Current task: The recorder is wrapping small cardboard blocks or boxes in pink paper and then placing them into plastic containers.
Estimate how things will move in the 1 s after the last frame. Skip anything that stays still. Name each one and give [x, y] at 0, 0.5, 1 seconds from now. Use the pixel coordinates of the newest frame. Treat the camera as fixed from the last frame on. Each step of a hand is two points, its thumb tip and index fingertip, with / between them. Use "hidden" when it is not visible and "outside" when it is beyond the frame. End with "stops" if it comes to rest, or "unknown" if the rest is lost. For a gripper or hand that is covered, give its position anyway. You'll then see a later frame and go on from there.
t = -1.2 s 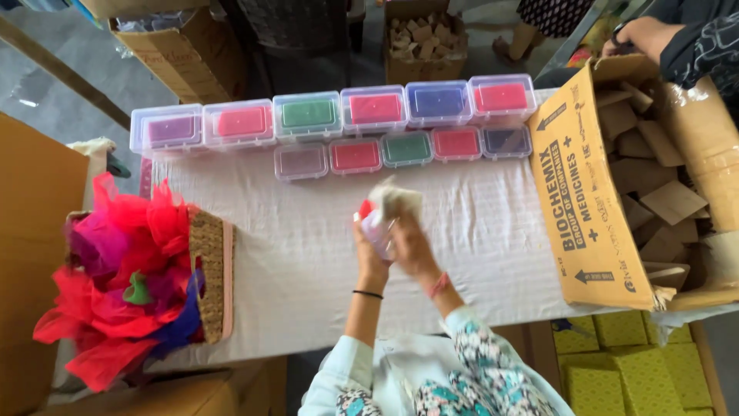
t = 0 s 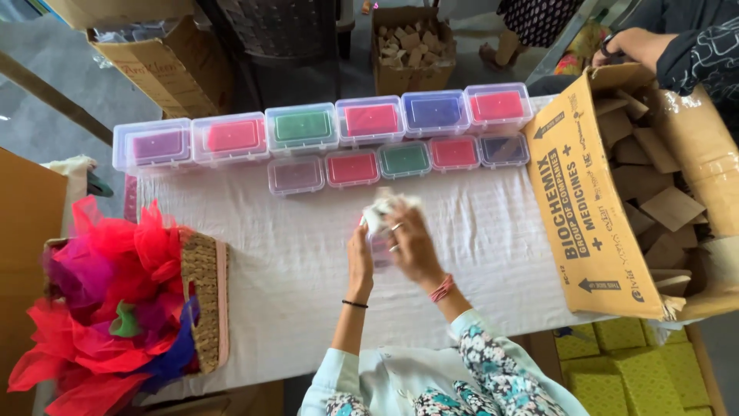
small clear plastic container with red trim: [380, 245] [382, 219] [367, 227]
white wiping cloth: [386, 214] [359, 232] [374, 239]
left hand: [362, 224]/[377, 224] [333, 232]/[364, 217] [341, 238]/[358, 220]
right hand: [392, 224]/[387, 208] [365, 269]/[356, 249] [368, 273]/[368, 242]

